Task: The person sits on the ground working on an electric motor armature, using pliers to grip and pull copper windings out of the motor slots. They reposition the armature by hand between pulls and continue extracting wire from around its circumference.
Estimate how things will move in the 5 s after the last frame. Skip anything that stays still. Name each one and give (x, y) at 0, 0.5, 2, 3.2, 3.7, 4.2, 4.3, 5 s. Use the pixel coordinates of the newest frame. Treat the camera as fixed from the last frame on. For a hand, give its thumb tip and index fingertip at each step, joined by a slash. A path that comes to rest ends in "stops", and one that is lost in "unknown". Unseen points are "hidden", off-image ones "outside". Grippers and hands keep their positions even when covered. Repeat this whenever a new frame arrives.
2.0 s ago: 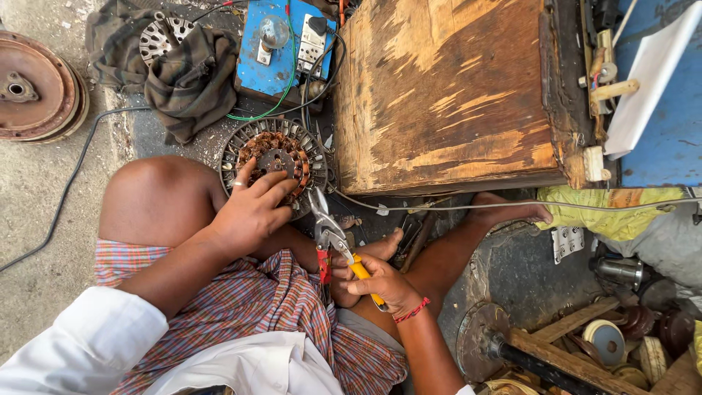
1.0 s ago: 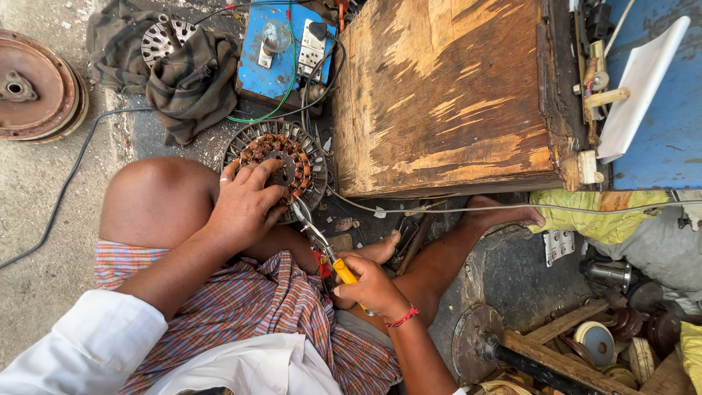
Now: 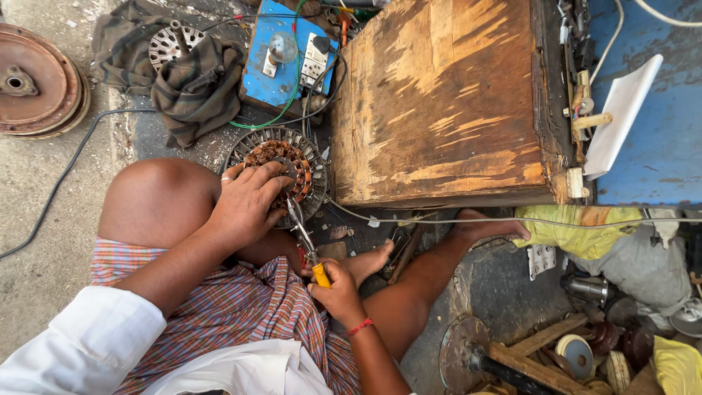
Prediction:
metal snips with yellow and red handles: (310, 249) (339, 246) (342, 219) (334, 238) (325, 237) (319, 239) (318, 236) (323, 226)
left hand: (280, 215)/(290, 181) (282, 216)/(290, 187) (282, 219)/(288, 209) (281, 153)/(283, 144) (276, 151)/(275, 142) (278, 149)/(278, 143) (279, 144)/(278, 137) (279, 145)/(279, 136)
right hand: (309, 284)/(309, 270) (325, 284)/(329, 272) (367, 249)/(373, 236) (341, 262)/(347, 253) (328, 261)/(343, 251) (322, 259)/(334, 250) (319, 256)/(332, 247) (329, 248)/(343, 256)

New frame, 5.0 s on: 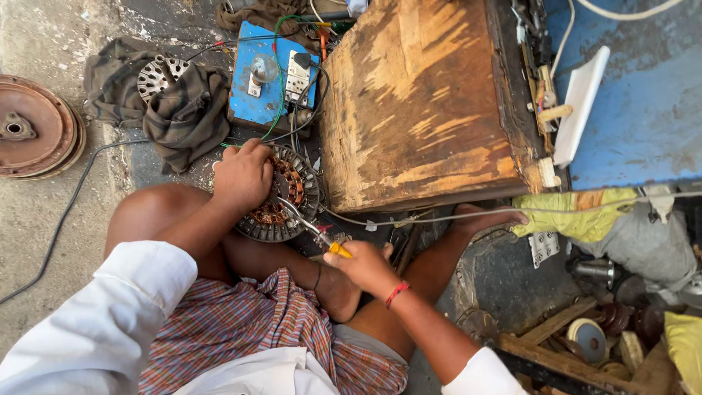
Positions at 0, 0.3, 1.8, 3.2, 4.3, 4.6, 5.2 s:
metal snips with yellow and red handles: (320, 235) (320, 241) (315, 246) (325, 240) (340, 222) (334, 232) (315, 244)
left hand: (269, 162)/(269, 152) (275, 163)/(270, 157) (274, 157)/(267, 151) (274, 157)/(268, 152) (287, 155)/(278, 143) (302, 197)/(288, 155) (282, 205)/(285, 166)
right hand: (328, 256)/(343, 262) (323, 261)/(336, 263) (312, 268)/(323, 273) (318, 257)/(334, 258) (348, 240)/(368, 235) (335, 245)/(356, 246) (318, 269)/(329, 271)

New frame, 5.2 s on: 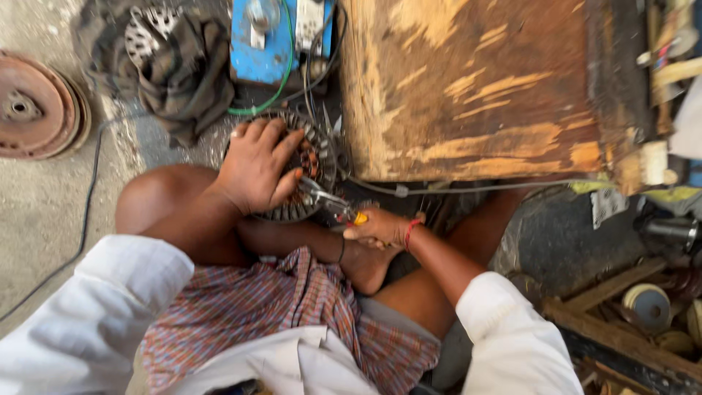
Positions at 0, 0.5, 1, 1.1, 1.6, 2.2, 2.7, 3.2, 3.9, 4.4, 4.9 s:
metal snips with yellow and red handles: (342, 208) (345, 198) (367, 198) (368, 195) (357, 181) (376, 215) (369, 197) (374, 203) (352, 202) (343, 207) (342, 184)
round motor armature with copper windings: (285, 166) (289, 159) (293, 158) (296, 158) (308, 165) (307, 165) (301, 166) (305, 163) (300, 161) (294, 164) (289, 147)
left hand: (299, 175)/(299, 130) (311, 170)/(305, 119) (311, 201)/(312, 126) (312, 202)/(313, 126) (324, 207)/(329, 136) (324, 208)/(328, 137) (316, 206)/(323, 135) (320, 204)/(324, 132) (312, 199)/(318, 128) (305, 200)/(308, 129) (304, 187)/(302, 112)
right hand: (346, 236)/(357, 236) (343, 221)/(355, 219) (371, 222)/(394, 217) (377, 222)/(399, 217) (391, 181)/(399, 178) (372, 230)/(394, 227) (389, 208)/(401, 204) (380, 211)/(402, 203) (347, 215)/(365, 210) (340, 219)/(358, 214) (343, 202)/(365, 198)

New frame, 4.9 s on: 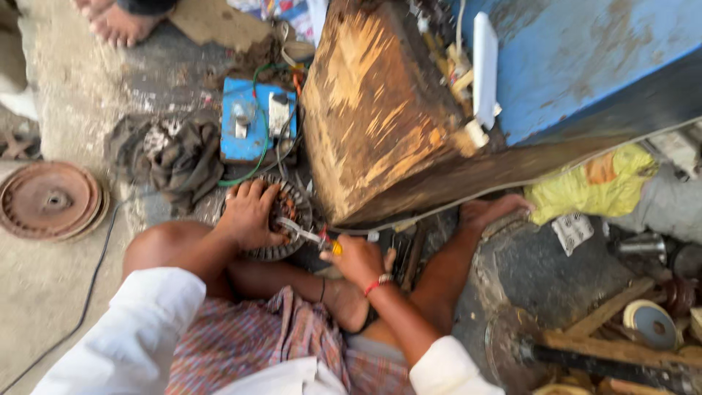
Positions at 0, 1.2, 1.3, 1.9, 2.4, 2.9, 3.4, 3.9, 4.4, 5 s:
metal snips with yellow and red handles: (319, 239) (318, 240) (316, 236) (321, 216) (331, 238) (313, 252) (329, 264) (357, 282) (332, 257) (333, 244)
left hand: (284, 242)/(277, 181) (285, 237)/(274, 178) (283, 235)/(269, 177) (292, 238)/(276, 181) (293, 240)/(280, 183) (284, 243)/(267, 185) (282, 245)/(270, 183) (278, 245)/(272, 183) (272, 248)/(264, 190) (271, 251)/(270, 187)
right hand: (322, 255)/(341, 249) (313, 252)/(331, 245) (314, 248)/(334, 243) (335, 216)/(343, 214) (330, 250)/(351, 244) (304, 257)/(322, 253) (327, 278)/(346, 273) (358, 304)/(363, 302) (334, 278)/(338, 272) (337, 262)/(343, 242)

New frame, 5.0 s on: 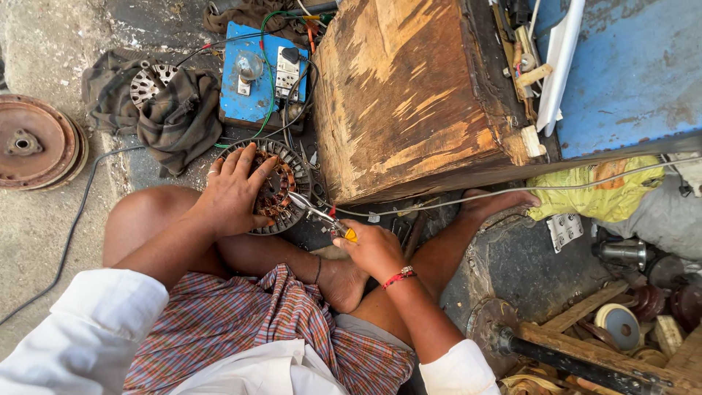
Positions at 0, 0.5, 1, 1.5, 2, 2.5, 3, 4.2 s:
metal snips with yellow and red handles: (332, 223) (335, 228) (332, 229) (323, 226) (332, 223) (327, 227) (323, 219) (329, 245)
left hand: (267, 223)/(272, 155) (272, 221)/(274, 152) (276, 219)/(270, 149) (274, 220)/(267, 149) (274, 220)/(268, 151) (273, 221)/(270, 150) (273, 216)/(268, 146) (323, 253)/(325, 244)
right hand: (335, 242)/(343, 221) (337, 246)/(343, 224) (333, 244)/(343, 222) (318, 238)/(330, 222) (344, 233)/(346, 211) (324, 237)/(334, 222) (323, 238)/(333, 216) (335, 276)/(330, 263)

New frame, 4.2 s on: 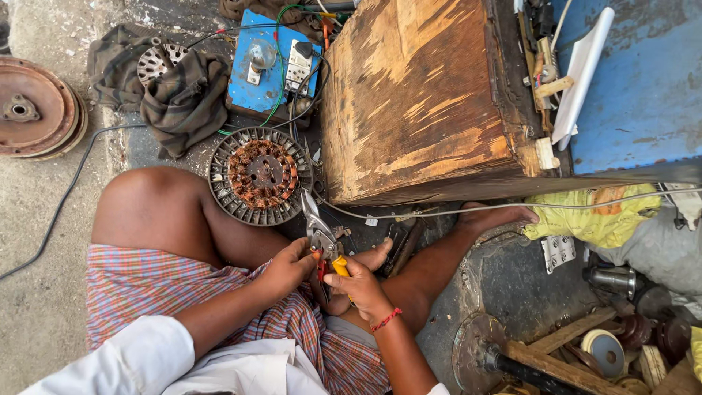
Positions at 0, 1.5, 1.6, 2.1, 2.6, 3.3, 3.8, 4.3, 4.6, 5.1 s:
metal snips with yellow and red handles: (325, 245) (329, 242) (329, 240) (328, 234) (327, 227) (326, 229) (332, 226) (337, 223) (341, 215) (342, 207)
round motor armature with copper windings: (262, 173) (265, 176) (265, 176) (266, 176) (266, 176) (266, 176) (269, 177) (274, 177) stops
left hand: (318, 252)/(322, 243) (271, 217)/(266, 141) (269, 218)/(268, 140) (271, 218)/(278, 142) (268, 215)/(274, 142) (271, 214)/(278, 143) (274, 213)/(277, 141) (285, 213)/(277, 139) (283, 214)/(280, 144) (285, 211)/(281, 143)
right hand: (329, 277)/(324, 263) (348, 280)/(335, 261) (347, 278)/(336, 259) (346, 264)/(338, 246) (347, 257)/(335, 242) (340, 256)/(340, 243) (343, 249)/(359, 242) (345, 243)/(362, 237) (363, 227)/(370, 223) (366, 221)/(371, 211)

